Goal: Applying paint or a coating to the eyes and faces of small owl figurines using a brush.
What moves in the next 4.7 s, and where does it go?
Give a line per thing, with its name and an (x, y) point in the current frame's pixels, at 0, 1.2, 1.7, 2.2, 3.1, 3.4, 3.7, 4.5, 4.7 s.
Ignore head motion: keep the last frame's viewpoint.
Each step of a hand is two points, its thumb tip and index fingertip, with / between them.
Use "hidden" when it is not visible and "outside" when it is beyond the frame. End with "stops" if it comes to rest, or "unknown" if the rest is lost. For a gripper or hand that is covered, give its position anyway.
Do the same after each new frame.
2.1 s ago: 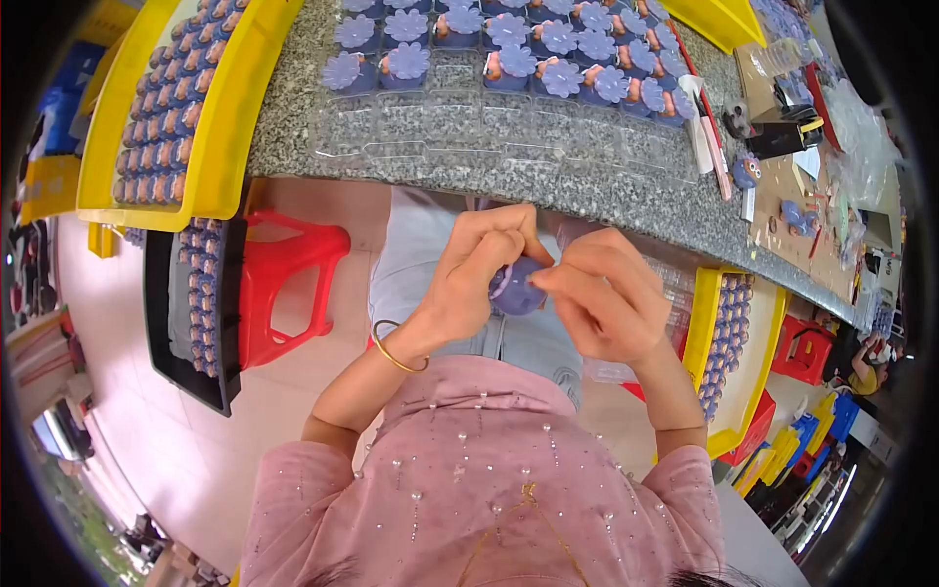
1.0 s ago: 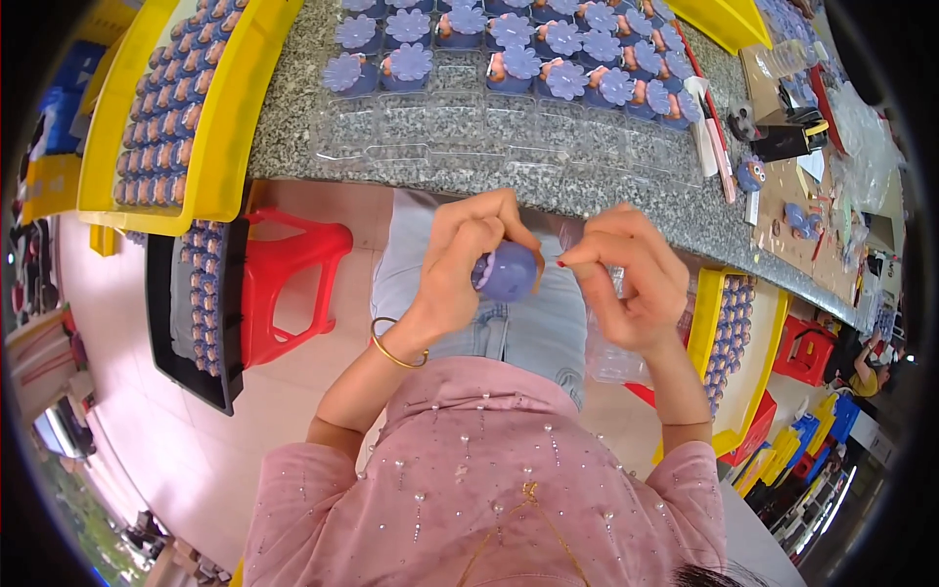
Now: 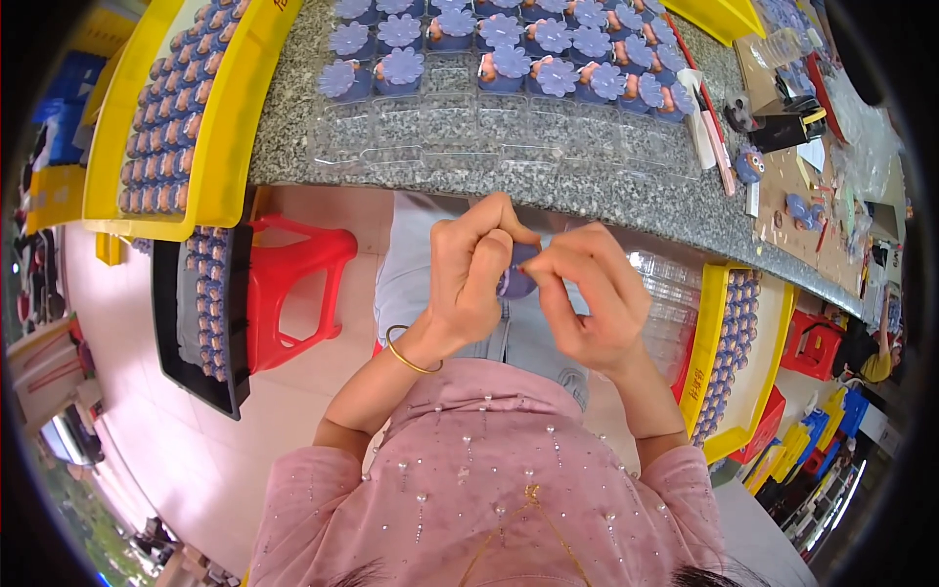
purple owl figurine: (516, 271) (507, 299) (504, 280) (503, 246) (510, 270) (509, 274) (502, 271) (513, 279) (508, 297)
small red pointed scrap: hidden hidden hidden hidden (517, 277) (515, 281) (537, 253) (535, 268) hidden
left hand: (500, 233)/(520, 246) (516, 256)/(541, 278) (507, 237)/(514, 272) (476, 204)/(510, 220) (503, 226)/(515, 255) (505, 231)/(517, 257) (494, 225)/(518, 256) (503, 236)/(520, 257) (516, 246)/(514, 275)
right hand: (542, 272)/(543, 260) (534, 291)/(525, 287) (543, 259)/(537, 247) (527, 243)/(525, 237) (545, 279)/(535, 274) (544, 282)/(534, 277) (561, 257)/(555, 253) (557, 271)/(553, 266) (542, 284)/(534, 277)

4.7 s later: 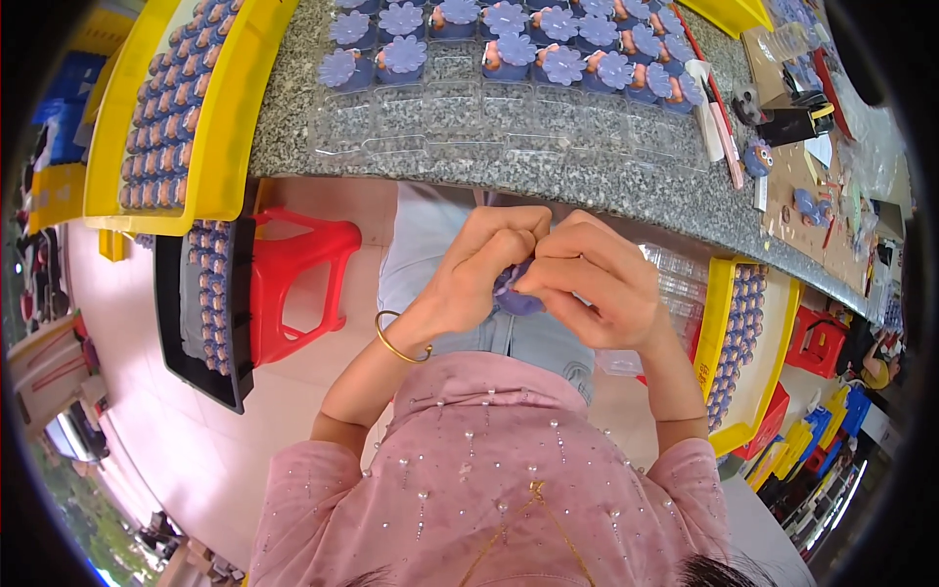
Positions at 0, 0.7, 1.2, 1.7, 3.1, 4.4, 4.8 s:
purple owl figurine: (514, 291) (511, 291) (512, 292) (507, 290) (507, 262) (509, 259) (531, 199)
small red pointed scrap: hidden hidden hidden hidden (523, 268) hidden (714, 174)
left hand: (521, 238)/(519, 267) (520, 243)/(529, 280) (519, 243)/(542, 276) (519, 256)/(528, 277) (489, 223)/(526, 245) (499, 215)/(517, 234) (509, 197)/(537, 159)
right hand: (548, 277)/(540, 270) (552, 292)/(541, 278) (551, 282)/(543, 271) (543, 297)/(536, 284) (547, 270)/(540, 262) (534, 257)/(533, 248) (726, 182)/(725, 176)

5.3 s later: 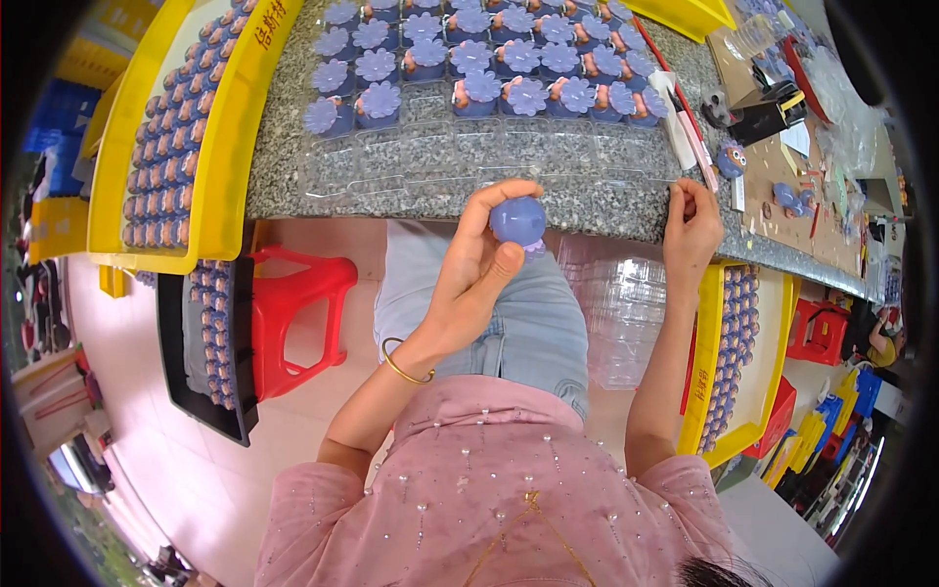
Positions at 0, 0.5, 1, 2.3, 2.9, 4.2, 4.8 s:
purple owl figurine: (518, 223) (510, 244) (515, 206) (485, 199) (536, 213) (628, 284) (730, 374)
left hand: (529, 245)/(526, 184) (488, 217)/(495, 228) (542, 250)/(527, 173) (532, 249)/(491, 167) (562, 269)/(528, 176) (596, 298)/(636, 259) (618, 246)/(648, 202)
right hand: (682, 187)/(683, 183) (743, 193)/(745, 194) (791, 113)/(789, 125) (787, 132)/(795, 136) (774, 136)/(782, 141) (588, 308)/(628, 262) (738, 376)/(734, 367)

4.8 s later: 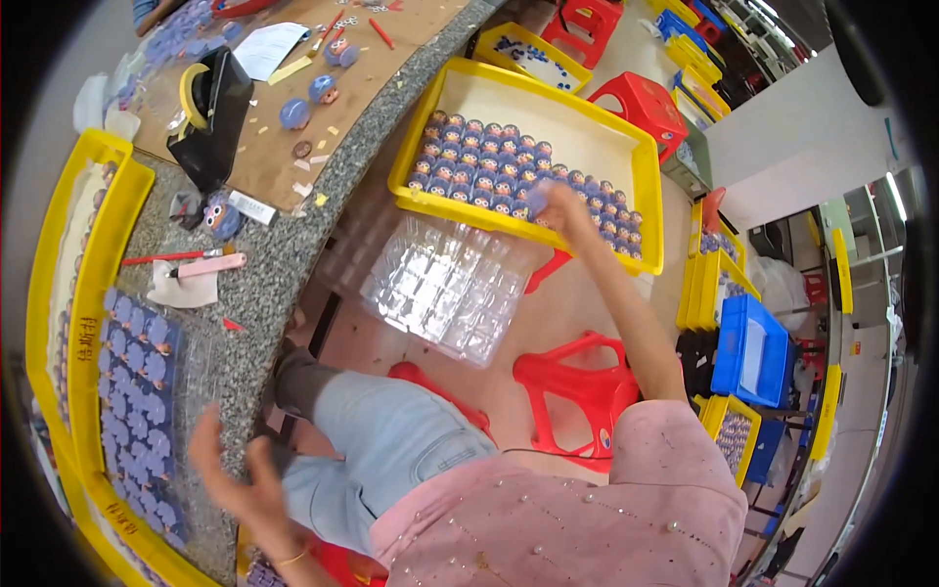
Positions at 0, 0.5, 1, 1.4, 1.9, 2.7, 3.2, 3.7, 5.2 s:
purple owl figurine: (541, 197) (561, 168) (558, 162) (554, 155) (554, 155) (554, 155) (554, 155) (554, 155) hidden
red-handled paintbrush: (176, 257) (176, 257) (176, 257) (176, 257) (176, 257) (176, 257) (176, 257) (176, 257) (190, 519)
right hand: (546, 187)/(538, 184) (555, 161)/(569, 163) (554, 165)/(562, 159) (401, 281)/(386, 268) (214, 422)/(220, 416) (232, 400)/(243, 403) (251, 396)/(259, 394) (259, 388)/(265, 387) (219, 509)/(202, 510)

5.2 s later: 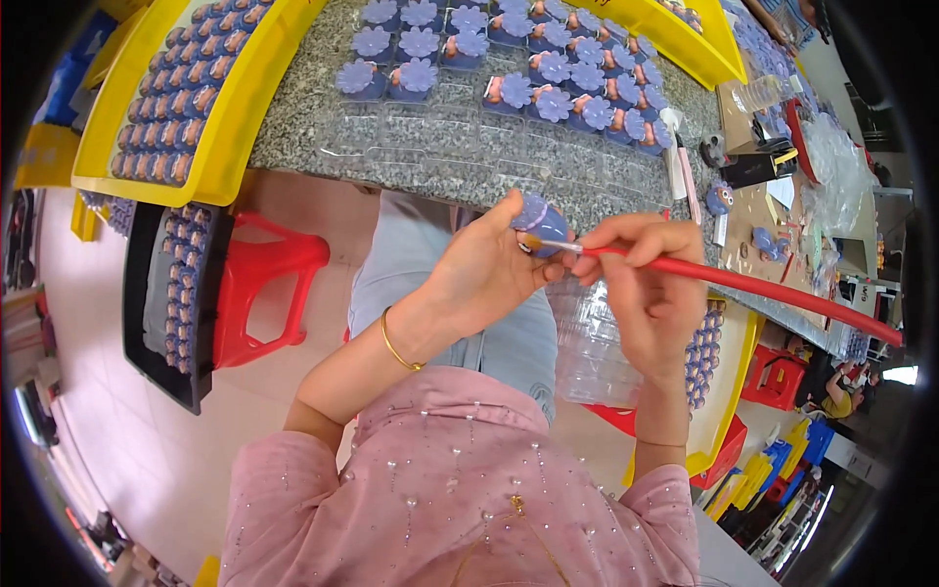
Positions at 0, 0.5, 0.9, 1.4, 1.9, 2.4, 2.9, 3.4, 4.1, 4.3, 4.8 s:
purple owl figurine: (540, 225) (531, 239) (523, 232) (516, 232) (515, 231) (515, 224) (526, 223) (526, 236) (543, 235) (545, 226) (543, 226)
red-handled paintbrush: (704, 274) (742, 253) (677, 272) (693, 263) (737, 199) (683, 120) (683, 120) (683, 120) (683, 120) (683, 120) hidden
left hand: (515, 189)/(561, 216) (545, 256)/(549, 213) (533, 263)/(529, 195) (523, 258)/(521, 198) (518, 257)/(519, 198) (515, 252)/(526, 191) (524, 249)/(524, 188) (532, 262)/(538, 200) (548, 264)/(554, 201) (558, 262)/(559, 193) (543, 244)/(560, 194)
right hand: (619, 253)/(643, 244) (675, 231)/(693, 226) (613, 272)/(630, 266) (639, 246)/(656, 240) (690, 207)/(704, 190) (768, 164)/(776, 165) (772, 153)/(775, 166) (785, 171)/(786, 182) (764, 174)/(774, 185) (760, 180)/(769, 186) (586, 238)/(599, 194)

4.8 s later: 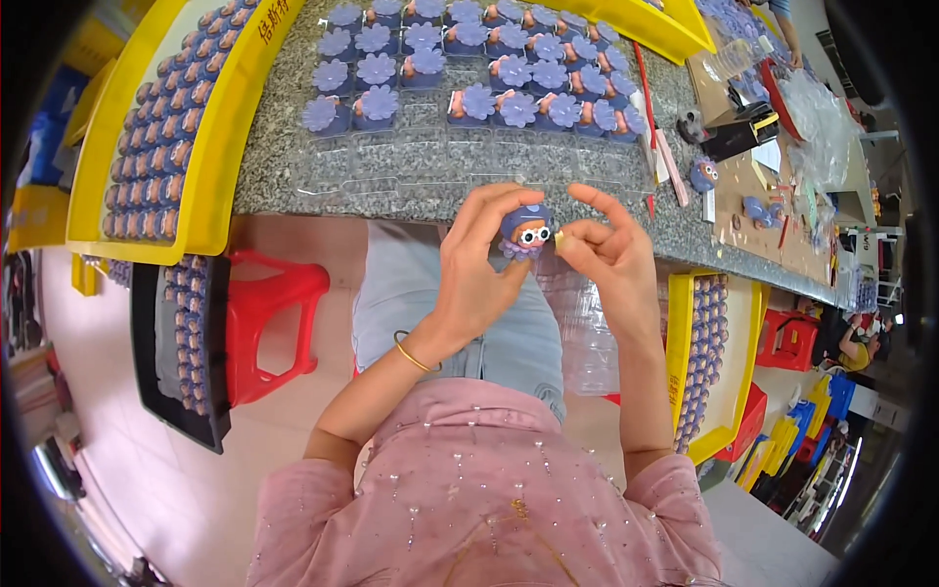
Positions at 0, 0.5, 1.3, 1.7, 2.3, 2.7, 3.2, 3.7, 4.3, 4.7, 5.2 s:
purple owl figurine: (527, 232) (523, 229) outside outside outside outside hidden hidden hidden hidden hidden
purple owl figurine: (377, 106) (377, 106) (377, 106) (377, 106) (377, 106) (376, 97) (387, 155) (456, 241) (493, 225) (499, 224) (508, 230)
red-handled paintbrush: hidden hidden hidden hidden (655, 111) (732, 151) (747, 252) (639, 309) (662, 248) (606, 273) (803, 155)
small piece of yellow tape: (559, 236) (541, 229) hidden hidden hidden hidden hidden hidden hidden hidden hidden
left hand: (530, 248)/(539, 197) (522, 240)/(538, 195) (389, 135)/(357, 73) (385, 147)/(369, 98) (382, 120)/(372, 84) (390, 115)/(374, 81) (353, 134)/(394, 121) (425, 198)/(469, 216) (504, 258)/(492, 185) (506, 254)/(501, 189) (507, 258)/(500, 195)
right hand: (571, 239)/(580, 190) (543, 271)/(544, 225) outside outside (652, 149)/(660, 146) (716, 204)/(714, 201) (697, 219)/(673, 207) (539, 243)/(523, 235) (602, 236)/(587, 223) (566, 225)/(549, 212) (777, 152)/(774, 160)

